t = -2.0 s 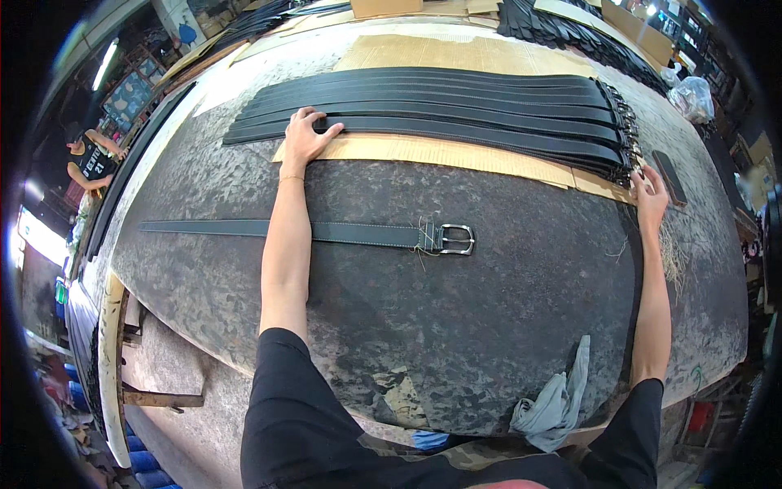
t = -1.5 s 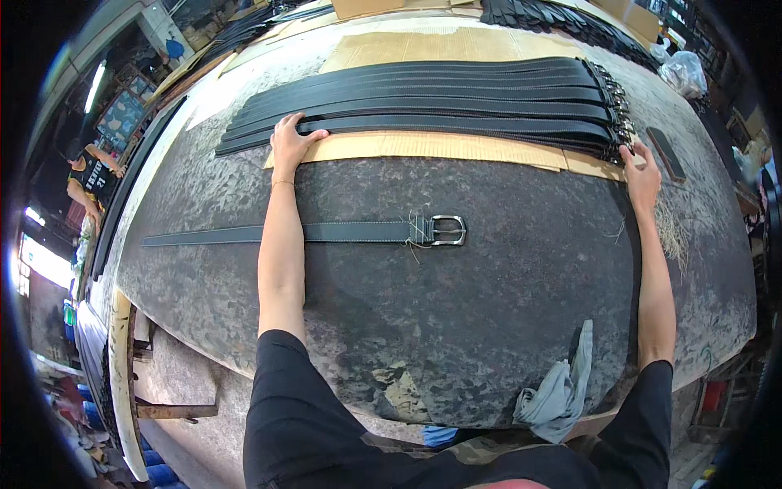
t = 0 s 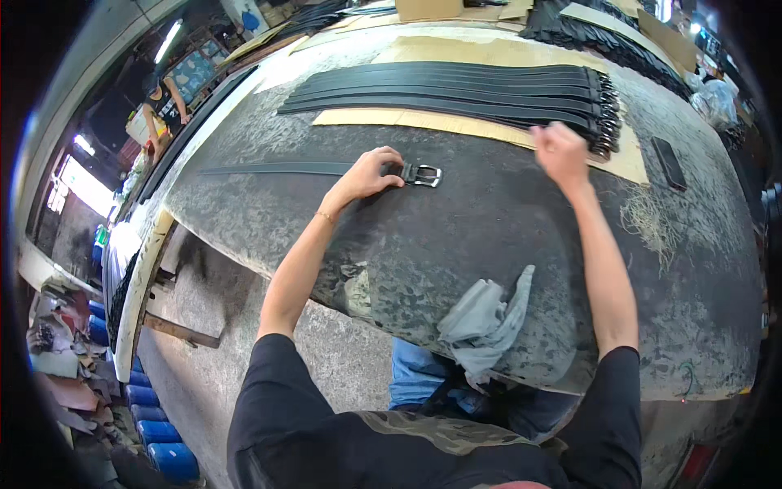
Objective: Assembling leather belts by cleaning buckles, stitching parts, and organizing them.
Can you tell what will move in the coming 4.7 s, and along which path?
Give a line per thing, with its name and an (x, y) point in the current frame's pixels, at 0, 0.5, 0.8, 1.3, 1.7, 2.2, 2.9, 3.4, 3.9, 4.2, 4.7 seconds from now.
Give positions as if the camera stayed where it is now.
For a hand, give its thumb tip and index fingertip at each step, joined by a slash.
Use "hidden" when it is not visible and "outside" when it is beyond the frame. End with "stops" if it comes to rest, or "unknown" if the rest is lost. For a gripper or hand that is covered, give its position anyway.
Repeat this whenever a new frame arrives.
black leather belt with silver buckle: (320, 167) (333, 171) (318, 170) (344, 176) (367, 200) (394, 199) (410, 198) stops
left hand: (406, 180)/(403, 165) (443, 181)/(436, 169) (411, 194)/(406, 168) (481, 196)/(479, 164) (484, 257)/(507, 216) (488, 236)/(498, 217) (511, 240)/(513, 234) (507, 231)/(507, 223) (501, 245)/(506, 235) (508, 227)/(507, 221) (497, 247)/(501, 237)
right hand: (547, 128)/(557, 141) (511, 152)/(519, 161) (510, 151)/(521, 160) (526, 146)/(538, 156) (523, 144)/(533, 152) (520, 144)/(530, 150) (517, 147)/(530, 152) (515, 147)/(528, 152) stops

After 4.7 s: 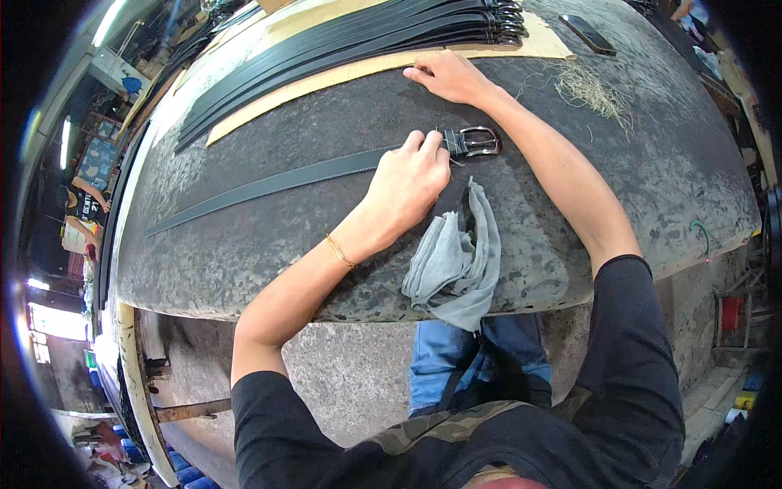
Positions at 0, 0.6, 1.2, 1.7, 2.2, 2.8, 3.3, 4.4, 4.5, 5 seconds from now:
black leather belt with silver buckle: (320, 171) (328, 169) (323, 166) (335, 199) (351, 196) (350, 202) (363, 200) (453, 207) stops
gray cloth rag: (453, 262) (453, 262) (453, 262) (453, 262) (453, 262) (453, 262) (453, 262) (471, 271) (477, 266) (508, 255)
curved green incense stick: (704, 235) (704, 235) (704, 235) (704, 235) (704, 235) (704, 244) (726, 264) (717, 264) (723, 264) (686, 248)
left hand: (430, 178)/(429, 165) (425, 163)/(420, 160) (415, 139)/(412, 133) (432, 172)/(430, 168) (448, 170)/(448, 164) (443, 174)/(443, 168) (442, 183)/(441, 176) (450, 290)/(470, 259) (436, 297)/(462, 271) (479, 299)/(510, 262)
right hand: (405, 73)/(419, 72) (405, 71)/(419, 71) (405, 73)/(421, 73) (428, 61)/(431, 61) (715, 198)/(712, 187) (694, 226)/(695, 221) (728, 254)/(727, 244) (707, 271)/(708, 264) (714, 273)/(716, 267) (677, 273)/(680, 270)

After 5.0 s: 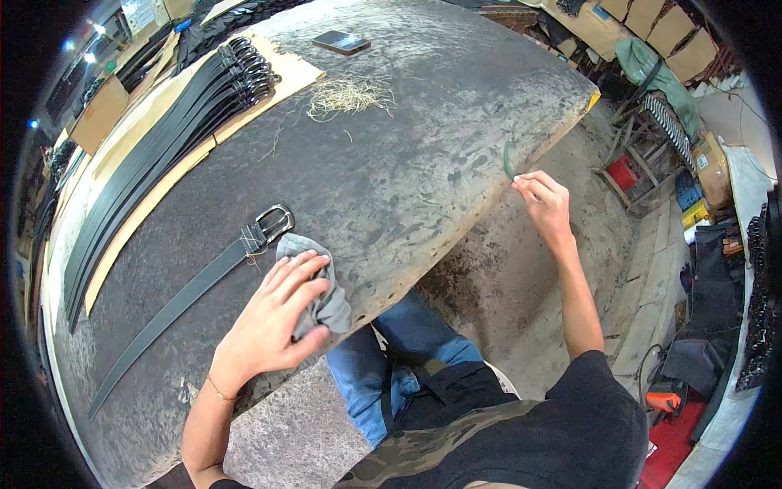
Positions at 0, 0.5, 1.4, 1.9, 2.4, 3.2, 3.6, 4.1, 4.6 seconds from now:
black leather belt with silver buckle: (183, 300) (183, 300) (183, 300) (144, 347) (164, 292) (173, 270) (172, 276) (166, 285) (175, 279)
gray cloth rag: (315, 287) (331, 281) (250, 272) (216, 267) (251, 245) (255, 244) (255, 239) (261, 253) (258, 256)
curved green incense stick: (507, 161) (578, 141) (494, 92) (422, 63) (276, 117) stops
left hand: (319, 336)/(321, 292) (327, 325)/(350, 284) (561, 167)/(541, 172) (243, 267)/(228, 246) (282, 249)/(274, 214) (274, 244)/(269, 219) (267, 237)/(269, 224) (273, 260)/(274, 242) (267, 255)/(267, 244)
right hand: (517, 187)/(517, 183) (567, 156)/(569, 147) (622, 250)/(622, 245) (449, 86)/(441, 71) (289, 120)/(282, 118) stops

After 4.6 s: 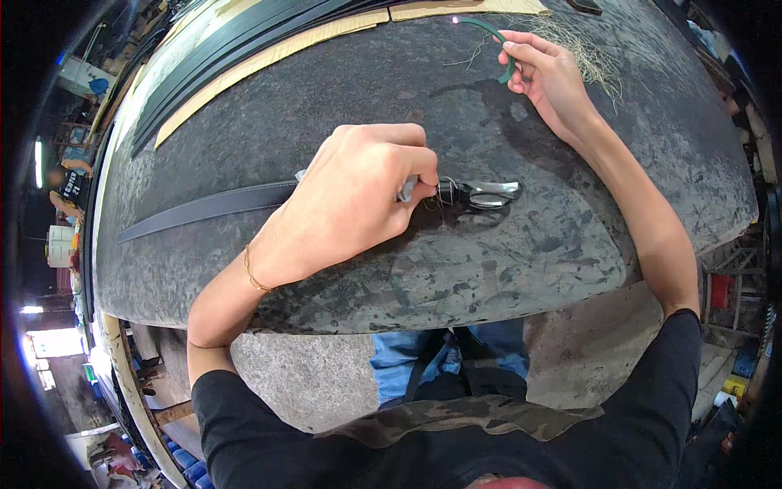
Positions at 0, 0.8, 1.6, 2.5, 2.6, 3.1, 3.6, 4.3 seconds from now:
black leather belt with silver buckle: (275, 194) (278, 192) (252, 202) (250, 202) (250, 202) (292, 186) (277, 167) (280, 164)
gray cloth rag: (407, 188) (421, 169) (401, 187) (397, 189) (393, 178) (415, 163) (378, 138) (382, 142)
curved green incense stick: (499, 37) (496, 34) (498, 36) (496, 34) (499, 34) (520, 20) (472, 101) (470, 116)
left hand: (416, 190)/(424, 177) (443, 177)/(444, 153) (421, 203)/(437, 189) (430, 151)/(430, 147) (426, 142)/(424, 133) (446, 182)/(438, 139) (408, 154)/(405, 113) (409, 156)/(405, 115)
right hand: (509, 44)/(496, 39) (507, 44)/(494, 38) (508, 42)/(493, 38) (506, 42)/(494, 39) (509, 43)/(496, 39) (529, 27)/(514, 25) (484, 103)/(481, 105) (481, 116)/(481, 118)

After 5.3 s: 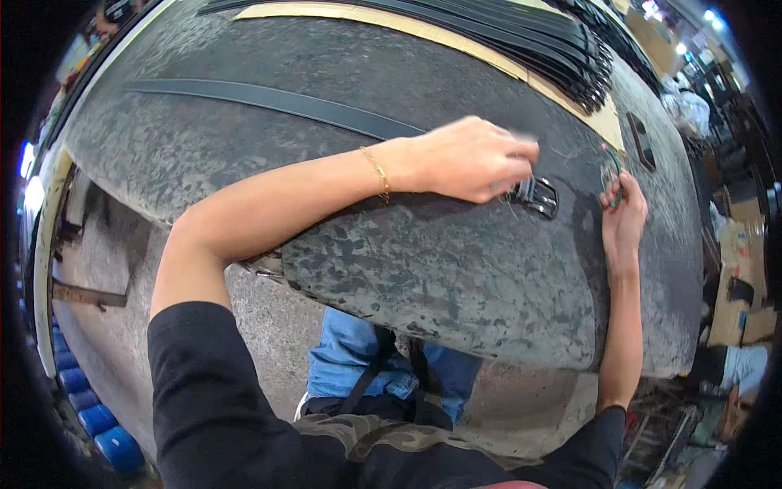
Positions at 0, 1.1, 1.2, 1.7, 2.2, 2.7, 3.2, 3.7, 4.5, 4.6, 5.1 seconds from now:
black leather belt with silver buckle: (354, 119) (380, 131) (384, 132) (387, 135) (386, 133) (381, 131) (379, 127) (378, 127) (424, 137) (424, 137) (358, 120)
gray cloth rag: hidden (480, 194) (481, 195) (475, 196) (476, 195) (475, 190) (478, 180) (475, 164) (476, 169) stops
curved green incense stick: (616, 167) (535, 142) (536, 144) (534, 150) (532, 153) (532, 151) (529, 148) (553, 125) (682, 181) (681, 171) (660, 158)
left hand: (509, 182)/(513, 176) (496, 187)/(499, 181) (495, 187)/(499, 182) (491, 186)/(496, 180) (494, 186)/(497, 180) (492, 184)/(495, 179) (497, 181)/(494, 175) (495, 161)/(494, 157) (586, 113)/(570, 100) (544, 134)/(544, 128) (493, 187)/(505, 174)
right hand: (621, 173)/(615, 168) (548, 144)/(542, 139) (547, 145)/(541, 141) (542, 154)/(538, 150) (542, 155)/(537, 152) (542, 151)/(536, 149) (538, 148)/(532, 146) (572, 129)/(564, 124) (681, 188)/(681, 184) (682, 180)/(680, 175) (666, 161)/(664, 153)

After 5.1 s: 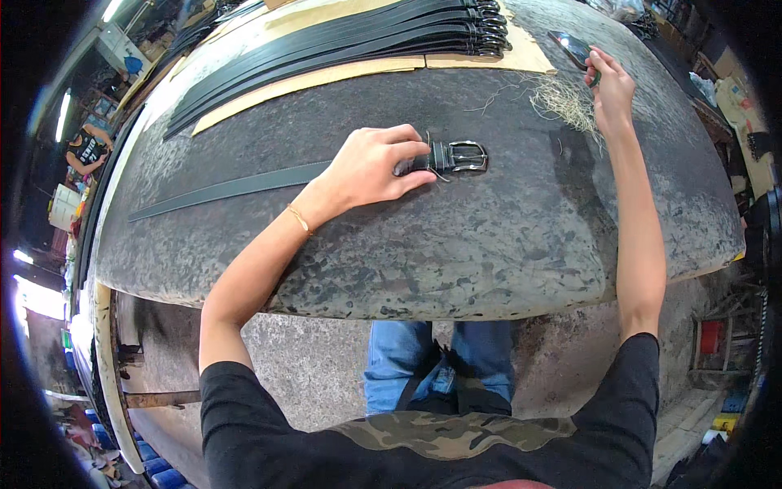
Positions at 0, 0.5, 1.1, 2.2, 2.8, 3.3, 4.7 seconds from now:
black leather belt with silver buckle: (299, 175) (312, 172) (309, 172) (312, 172) (310, 172) (316, 169) (314, 203)
gray cloth rag: (402, 167) (360, 151) (359, 153) (353, 163) (349, 165) (379, 143) (355, 184)
curved green incense stick: (585, 55) (580, 57) (579, 62) (579, 62) (624, 63) (628, 66) (605, 56)
left hand: (422, 172)/(427, 156) (426, 165)/(422, 159) (432, 174)/(428, 166) (421, 168)/(416, 163) (436, 172)/(429, 153) (435, 172)/(447, 162) (432, 214)/(434, 206)
right hand: (591, 53)/(586, 48) (588, 57)/(582, 54) (585, 60)/(580, 56) (585, 62)/(579, 57) (628, 68)/(624, 66) (630, 70)/(627, 67) (610, 61)/(606, 58)

